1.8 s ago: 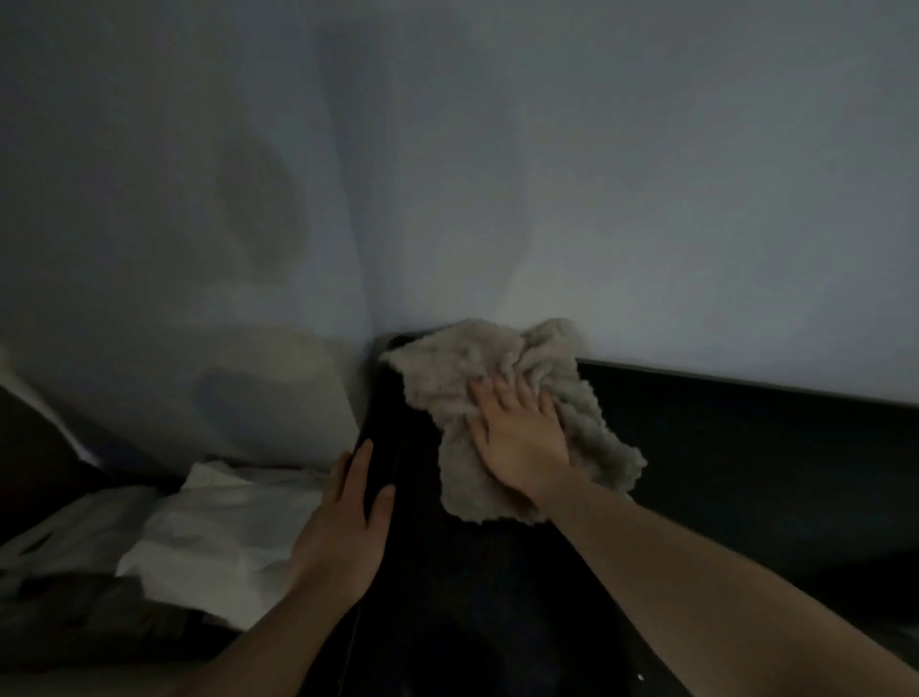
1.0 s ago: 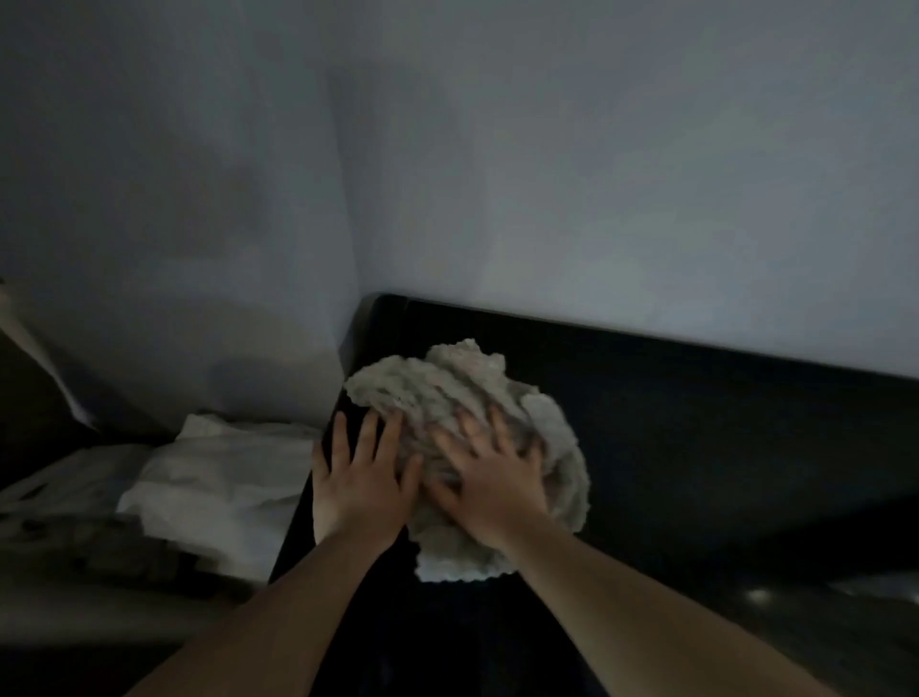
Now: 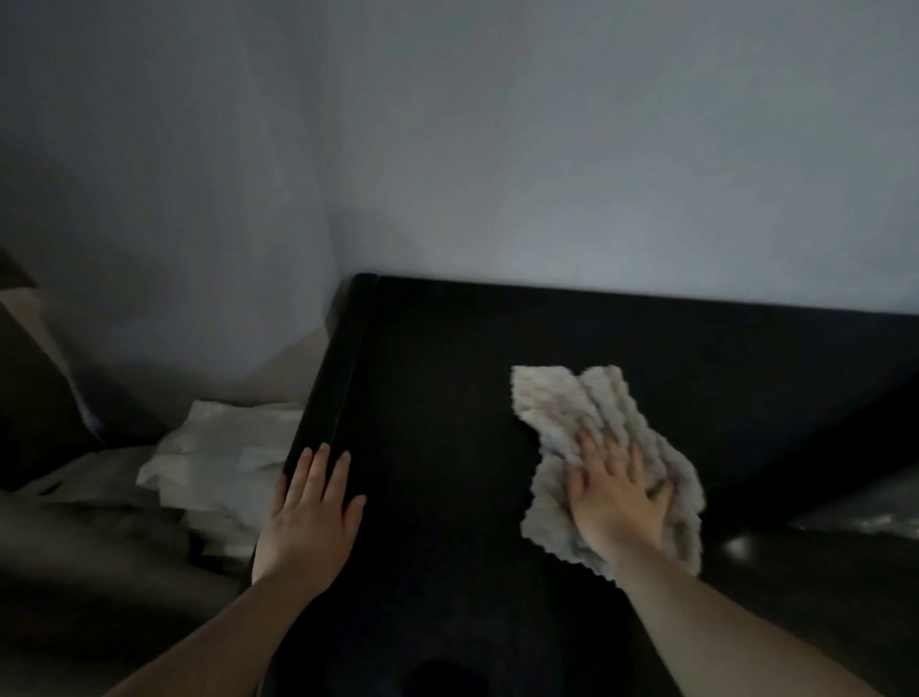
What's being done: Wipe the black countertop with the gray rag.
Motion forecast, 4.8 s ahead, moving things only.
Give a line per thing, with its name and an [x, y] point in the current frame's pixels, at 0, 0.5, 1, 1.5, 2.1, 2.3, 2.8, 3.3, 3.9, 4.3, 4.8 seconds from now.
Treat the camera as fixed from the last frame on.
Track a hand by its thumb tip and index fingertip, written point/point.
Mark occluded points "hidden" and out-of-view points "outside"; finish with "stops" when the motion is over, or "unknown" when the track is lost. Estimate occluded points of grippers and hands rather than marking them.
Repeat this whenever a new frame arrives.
gray rag: [606, 471] [467, 609] [478, 539] [485, 642] [528, 661] [683, 676] outside outside outside outside [902, 457]
left hand: [359, 484]/[338, 436] [342, 554]/[323, 497] [274, 607]/[258, 532] [313, 636]/[307, 549] [438, 626]/[437, 552] [567, 663]/[530, 571] [702, 653]/[638, 574] [709, 614]/[634, 542] [715, 519]/[640, 471] [700, 503]/[634, 460] [668, 488]/[633, 449]
right hand: [577, 458]/[592, 423] [392, 666]/[396, 618] [383, 522]/[408, 476] [421, 661]/[443, 591] outside/[490, 600] outside/[638, 605] outside/[823, 643] outside outside [907, 449]/[908, 440] [864, 452]/[863, 424]

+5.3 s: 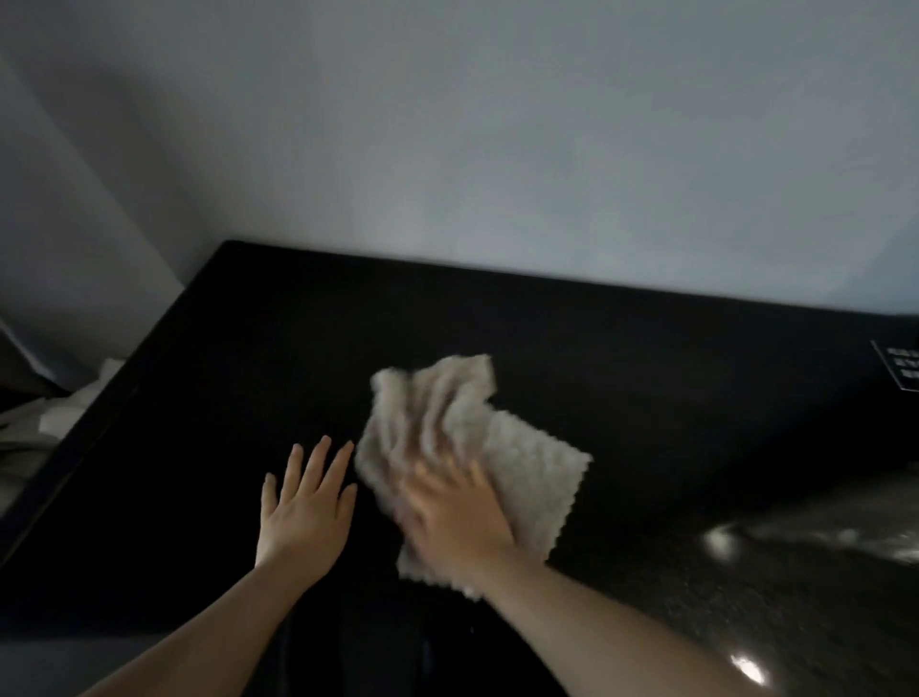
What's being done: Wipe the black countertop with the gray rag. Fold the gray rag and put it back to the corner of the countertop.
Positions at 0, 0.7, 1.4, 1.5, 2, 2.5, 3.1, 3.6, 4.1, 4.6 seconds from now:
gray rag: [462, 467] [431, 511] [783, 613] [860, 621] outside [745, 439] outside outside outside outside
left hand: [348, 476]/[337, 430] [286, 499]/[291, 455] [565, 531]/[561, 469] [597, 512]/[586, 454] [651, 448]/[614, 400] [616, 463]/[606, 417] [569, 680]/[571, 605] outside outside outside
right hand: [396, 501]/[388, 452] [348, 536]/[353, 479] [728, 588]/[759, 547] [797, 590]/[831, 555] outside [690, 448]/[673, 408] outside/[620, 630] outside outside outside

